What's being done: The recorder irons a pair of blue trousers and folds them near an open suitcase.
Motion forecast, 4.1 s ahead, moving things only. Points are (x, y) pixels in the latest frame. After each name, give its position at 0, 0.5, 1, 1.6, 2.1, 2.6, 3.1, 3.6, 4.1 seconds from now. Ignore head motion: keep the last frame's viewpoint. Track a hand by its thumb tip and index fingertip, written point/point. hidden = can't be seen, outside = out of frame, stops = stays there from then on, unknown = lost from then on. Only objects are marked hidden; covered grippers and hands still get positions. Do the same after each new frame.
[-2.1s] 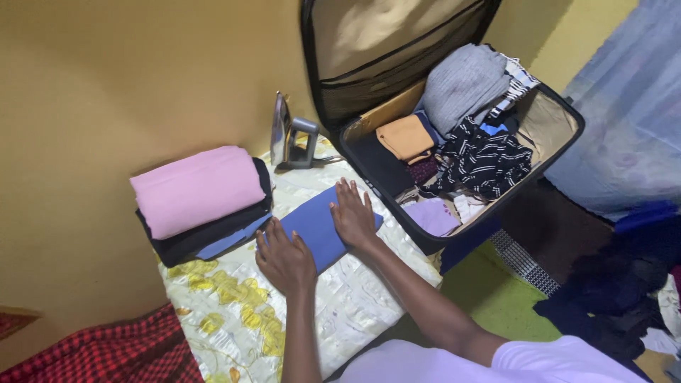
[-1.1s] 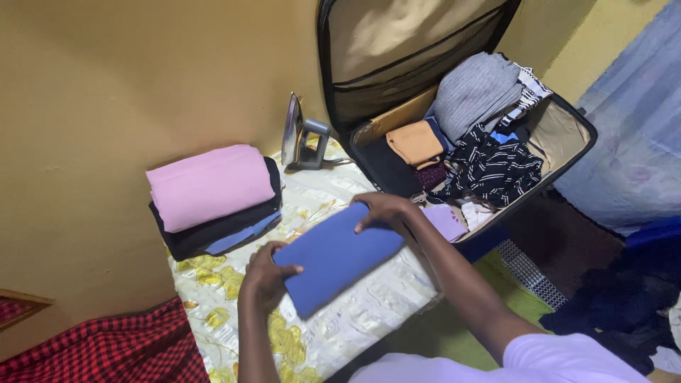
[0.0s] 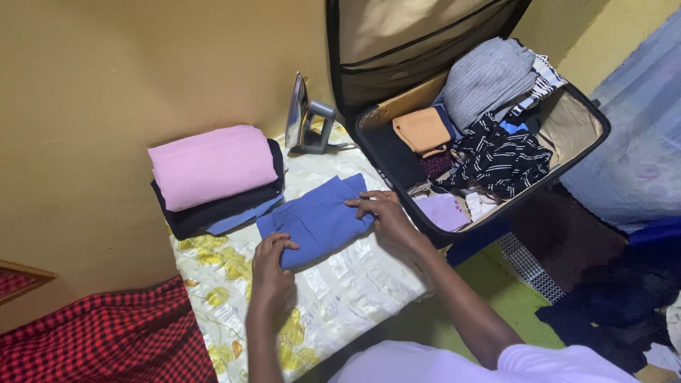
left hand: (282, 270)/(290, 247) (317, 225)/(301, 203) (301, 221)/(271, 206) (303, 240)/(291, 240) (290, 243)/(278, 222) (279, 259)/(283, 249) (312, 212)/(306, 192) (314, 215)/(296, 195) (314, 216)/(296, 195)
right hand: (376, 220)/(361, 218) (313, 231)/(312, 203) (332, 201)/(344, 175) (338, 218)/(365, 183) (358, 214)/(358, 192) (367, 216)/(358, 208) (315, 216)/(312, 195) (336, 179)/(351, 158) (317, 117)/(322, 113)

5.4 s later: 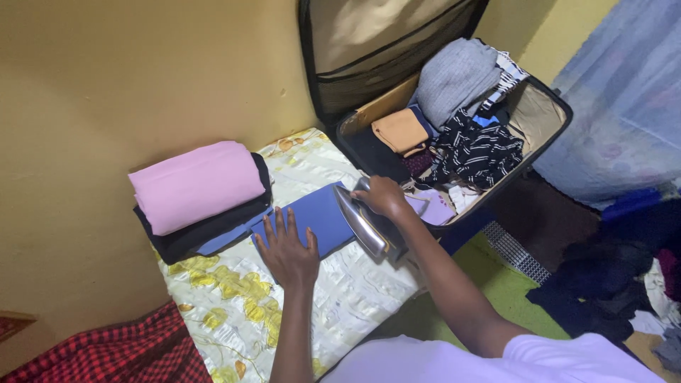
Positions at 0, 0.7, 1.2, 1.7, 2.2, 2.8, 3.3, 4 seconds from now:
folded blue trousers: (312, 224) (312, 224) (312, 224) (310, 232) (315, 244) (320, 242) (322, 246) (316, 239)
grey clothes iron: (369, 221) (371, 221) (342, 217) (339, 217) (354, 231) (321, 239) (318, 246) (308, 268)
left hand: (308, 229)/(288, 210) (306, 230)/(286, 211) (306, 231)/(286, 213) (295, 234)/(267, 221) (288, 249)/(281, 253) (274, 252)/(267, 262) (274, 261)/(260, 262) (255, 283)/(240, 272)
right hand: (351, 197)/(371, 191) (351, 201)/(363, 196) (322, 200)/(337, 192) (321, 218)/(333, 201) (336, 226)/(341, 209) (303, 233)/(312, 218) (302, 236)/(311, 225) (290, 267)/(300, 249)

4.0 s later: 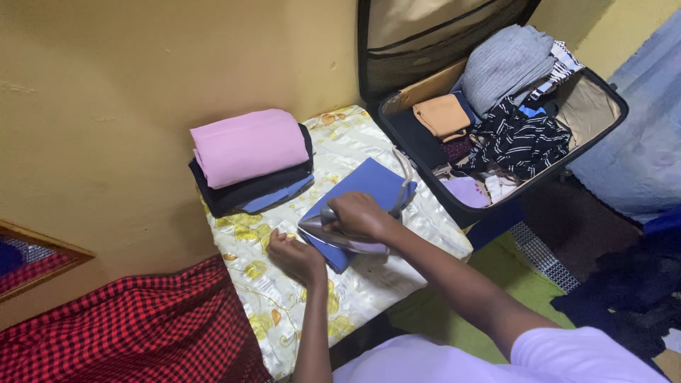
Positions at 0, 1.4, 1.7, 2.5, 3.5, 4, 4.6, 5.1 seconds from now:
grey clothes iron: (344, 231) (391, 198) (383, 186) (405, 203) (386, 194) (382, 187) (384, 186) (404, 213)
left hand: (291, 240)/(278, 228) (366, 203)/(350, 180) (369, 205)/(352, 181) (364, 179)/(339, 170) (336, 168)/(317, 179) (339, 169)/(313, 176) (338, 171)/(314, 178) (341, 184)/(325, 193)
right hand: (326, 229)/(337, 214) (375, 184)/(391, 177) (371, 169)/(387, 163) (391, 182)/(409, 180) (371, 175)/(388, 170) (368, 165)/(387, 161) (368, 162)/(385, 162) (391, 191)/(411, 185)

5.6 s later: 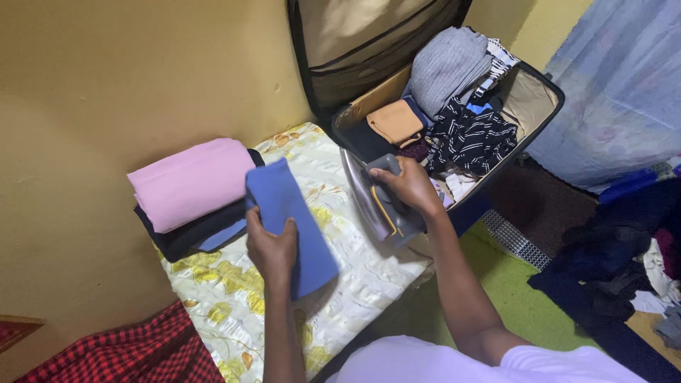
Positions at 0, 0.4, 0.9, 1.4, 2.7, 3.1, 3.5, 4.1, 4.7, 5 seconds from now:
folded blue trousers: (292, 226) (314, 226) (322, 229) (321, 235) (311, 230) stops
grey clothes iron: (380, 199) (383, 195) (357, 217) (349, 216) (335, 222) (325, 216) (324, 217) (341, 230) (333, 230) (347, 238)
left hand: (293, 220)/(267, 209) (338, 223)/(326, 206) (329, 234)/(300, 215) (317, 226)/(283, 218) (285, 213)/(274, 213) (285, 212)/(273, 213) (285, 213)/(274, 214) (292, 233)/(280, 233) stops
right hand: (371, 174)/(377, 174) (378, 170)/(383, 171) (343, 199)/(351, 192) (334, 196)/(354, 190) (317, 202)/(337, 195) (307, 198)/(323, 188) (307, 201)/(324, 190) (325, 231)/(334, 208) (317, 230)/(327, 209) (335, 239)/(341, 221)

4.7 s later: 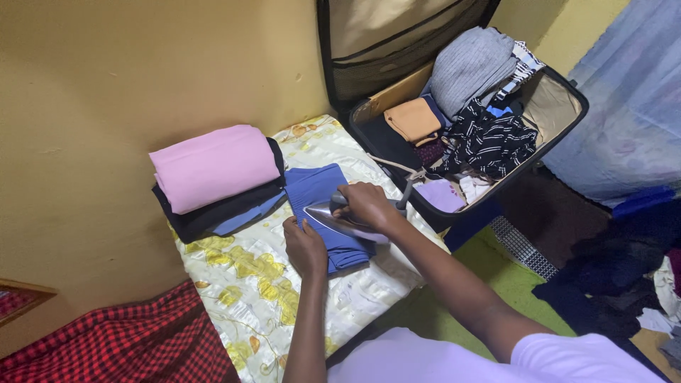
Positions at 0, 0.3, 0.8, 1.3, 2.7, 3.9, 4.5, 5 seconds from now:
grey clothes iron: (348, 218) (361, 227) (362, 231) (365, 214) (324, 106) (308, 116) stops
left hand: (305, 221)/(295, 220) (303, 221)/(295, 220) (302, 221)/(297, 220) (332, 201)/(316, 177) (333, 202)/(318, 175) (334, 202)/(317, 175) (332, 202)/(312, 176) (317, 204)/(314, 205)
right hand: (333, 217)/(343, 198) (349, 227)/(356, 210) (354, 231)/(355, 216) (354, 198)/(371, 189) (327, 102)/(339, 100) (313, 110)/(321, 109) (319, 131)/(341, 112) (337, 200)/(345, 192)

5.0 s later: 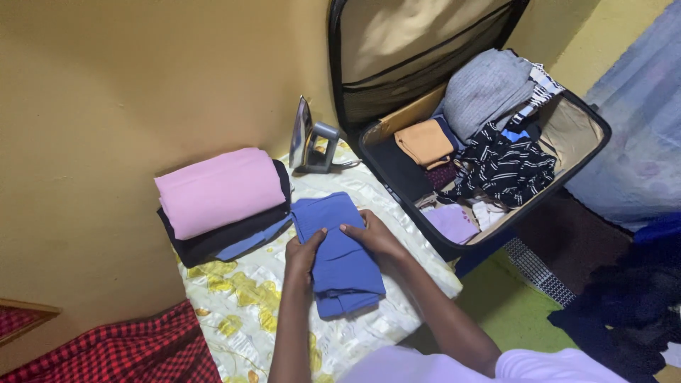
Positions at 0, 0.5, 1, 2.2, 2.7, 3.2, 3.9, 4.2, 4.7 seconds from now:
folded blue trousers: (337, 253) (335, 238) (323, 226) (324, 234) (325, 248) stops
left hand: (324, 231)/(321, 231) (325, 240)/(325, 226) (348, 239)/(336, 208) (271, 254)/(274, 241) (281, 258)/(281, 245) (297, 252)/(276, 233) (300, 248)/(280, 233) (305, 237)/(287, 219) (330, 227)/(300, 206)
right hand: (343, 227)/(352, 216) (345, 231)/(337, 214) (350, 228)/(337, 223) (394, 202)/(378, 197) (363, 230)/(357, 224) (338, 224)/(347, 215) (341, 224)/(356, 198) (328, 227)/(341, 195) (334, 226)/(345, 193)

